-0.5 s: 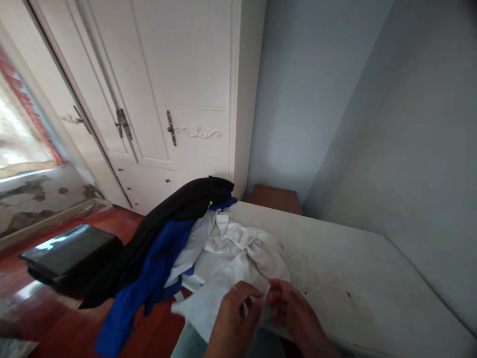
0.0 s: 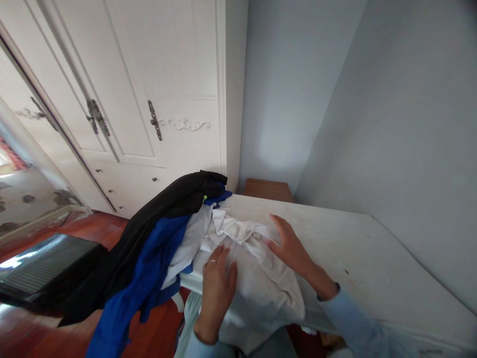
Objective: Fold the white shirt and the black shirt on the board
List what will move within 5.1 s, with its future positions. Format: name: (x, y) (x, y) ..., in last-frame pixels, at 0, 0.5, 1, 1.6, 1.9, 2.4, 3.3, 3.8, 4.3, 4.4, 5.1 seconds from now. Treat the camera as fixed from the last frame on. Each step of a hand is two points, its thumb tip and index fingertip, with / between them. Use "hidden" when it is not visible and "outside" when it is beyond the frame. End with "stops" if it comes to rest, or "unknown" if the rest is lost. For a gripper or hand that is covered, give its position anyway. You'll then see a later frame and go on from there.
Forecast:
white T-shirt with red maple leaf print: (250, 280) (269, 258) (281, 264) stops
left hand: (231, 262)/(228, 249) (239, 250)/(234, 242) (260, 242)/(256, 233) (286, 234)/(288, 237) (286, 238)/(288, 243) (282, 244)/(287, 250) (286, 253)/(291, 253) (286, 254)/(291, 260) (286, 254)/(289, 257) (286, 253)/(289, 255) (283, 245)/(285, 247)
right hand: (268, 240)/(266, 220) (314, 204)/(311, 203) (310, 235)/(309, 236) (288, 236)/(288, 235) (286, 240)/(286, 237) (283, 243)/(285, 243) (286, 251)/(284, 246) (285, 254)/(284, 248) (285, 252)/(283, 248) (285, 250)/(283, 247) (283, 242)/(285, 249)

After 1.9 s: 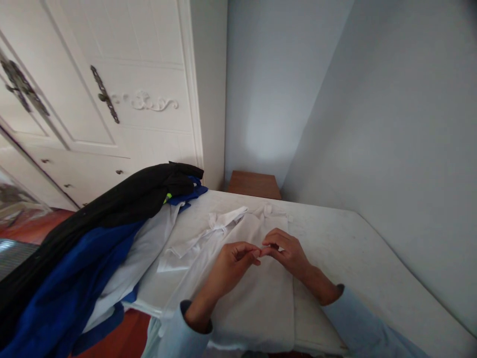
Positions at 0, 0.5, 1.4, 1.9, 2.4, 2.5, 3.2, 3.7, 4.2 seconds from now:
left hand: (260, 251)/(263, 256) (256, 258)/(263, 265) (261, 269)/(266, 268) (260, 271)/(266, 277) (260, 271)/(264, 273) (260, 269)/(264, 270) (256, 260)/(259, 262) (262, 267)/(268, 267) (256, 266)/(262, 272)
right hand: (260, 254)/(262, 248) (257, 256)/(260, 254) (261, 265)/(260, 257) (260, 269)/(259, 259) (260, 266)/(258, 260) (260, 264)/(259, 260) (257, 255)/(261, 262) (262, 265)/(262, 257) (263, 267)/(262, 257)

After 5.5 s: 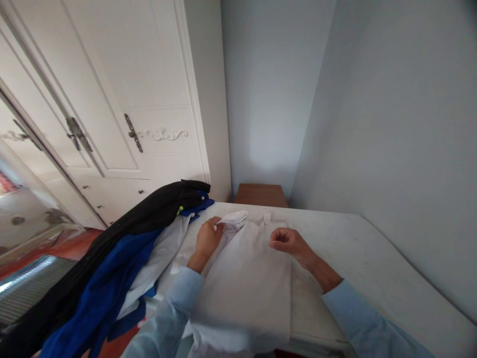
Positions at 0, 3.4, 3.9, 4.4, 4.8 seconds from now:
white T-shirt with red maple leaf print: (243, 280) (281, 331) (252, 278) (262, 278) (269, 278)
left hand: (221, 224)/(225, 222) outside (174, 199)/(169, 197) (223, 203)/(221, 191) (255, 227)/(249, 216)
right hand: (267, 243)/(273, 242) (420, 125)/(420, 136) (288, 199)/(295, 202) unknown

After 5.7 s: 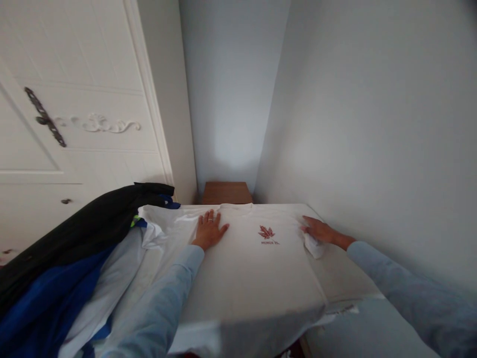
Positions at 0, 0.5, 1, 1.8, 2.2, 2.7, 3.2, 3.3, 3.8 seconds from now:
white T-shirt with red maple leaf print: (246, 276) (245, 275) (244, 276) (227, 279) (231, 283) (231, 283) (229, 283) stops
left hand: (227, 224)/(218, 213) (226, 223)/(218, 212) (222, 221)/(216, 214) (141, 220)/(140, 220) (197, 208)/(188, 204) (188, 246)/(187, 238) (174, 244)/(174, 242) (171, 245)/(173, 243) (170, 246)/(173, 241)
right hand: (301, 228)/(300, 219) (318, 218)/(308, 213) (308, 238)/(302, 230) (243, 257)/(238, 239) (240, 271)/(233, 250) (225, 259)/(220, 240) (209, 223)/(208, 222) (215, 216)/(212, 220) (205, 220)/(206, 222)

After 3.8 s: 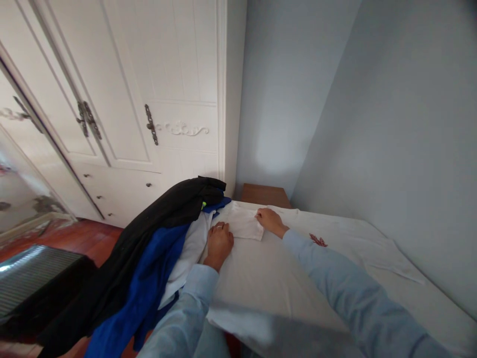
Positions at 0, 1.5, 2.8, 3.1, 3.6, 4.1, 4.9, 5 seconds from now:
white T-shirt with red maple leaf print: (274, 278) (273, 275) (297, 281) stops
left hand: (228, 232)/(229, 228) (227, 233)/(231, 225) (269, 240)/(267, 227) (262, 239)/(266, 232) (263, 235)/(261, 233) (271, 243)/(267, 230) (315, 252)/(310, 238) (315, 252)/(310, 239)
right hand: (255, 216)/(257, 218) (242, 210)/(238, 205) (348, 267)/(338, 253) (348, 267)/(338, 253) (348, 266)/(338, 253) (362, 260)/(353, 249) unknown

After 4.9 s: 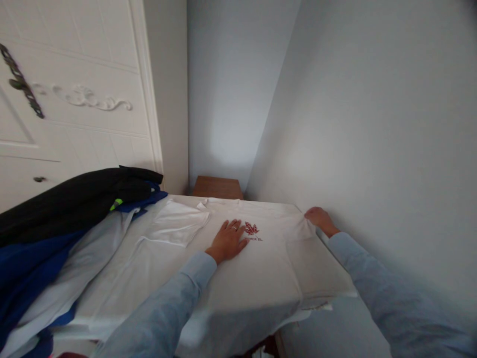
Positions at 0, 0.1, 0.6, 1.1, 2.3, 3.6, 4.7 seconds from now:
white T-shirt with red maple leaf print: (226, 273) (226, 273) (223, 274) (219, 274) (220, 275) (221, 275) (216, 276)

